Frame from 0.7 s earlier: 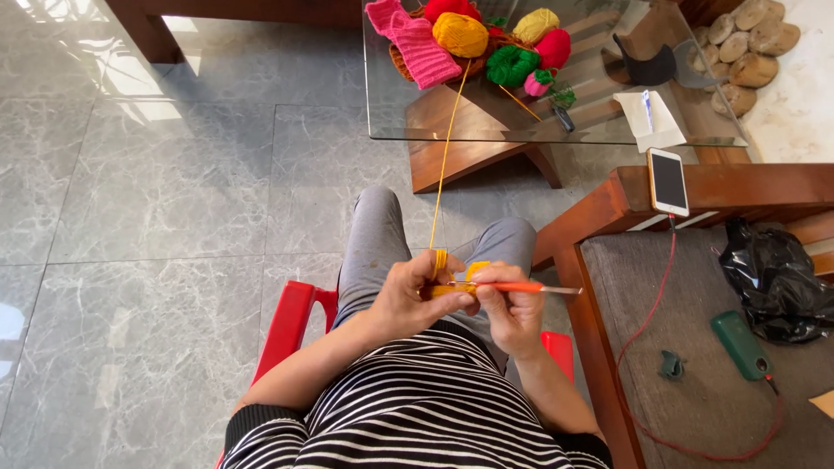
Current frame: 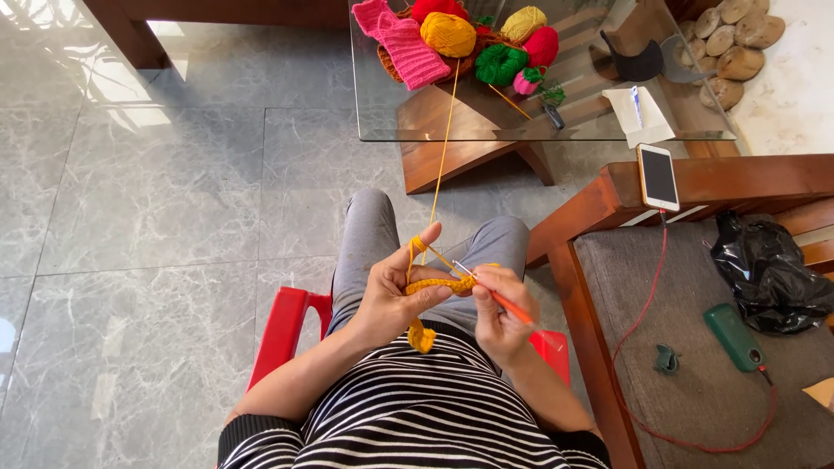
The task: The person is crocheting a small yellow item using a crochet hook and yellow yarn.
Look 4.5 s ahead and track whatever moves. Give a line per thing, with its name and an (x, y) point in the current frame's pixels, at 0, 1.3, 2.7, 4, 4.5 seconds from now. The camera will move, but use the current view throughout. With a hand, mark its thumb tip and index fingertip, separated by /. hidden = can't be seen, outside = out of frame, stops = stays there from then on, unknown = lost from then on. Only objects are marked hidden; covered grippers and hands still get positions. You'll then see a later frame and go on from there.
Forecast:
orange-handled crochet hook: (508, 306) (514, 317) (519, 291) stops
left hand: (455, 294)/(442, 221) (455, 298)/(419, 216) (447, 305)/(447, 247) (451, 297)/(445, 245) (451, 308)/(451, 254)
right hand: (477, 288)/(480, 276) (477, 303)/(475, 293) (485, 297)/(480, 297) (492, 293)/(485, 288) (489, 299)/(483, 297)

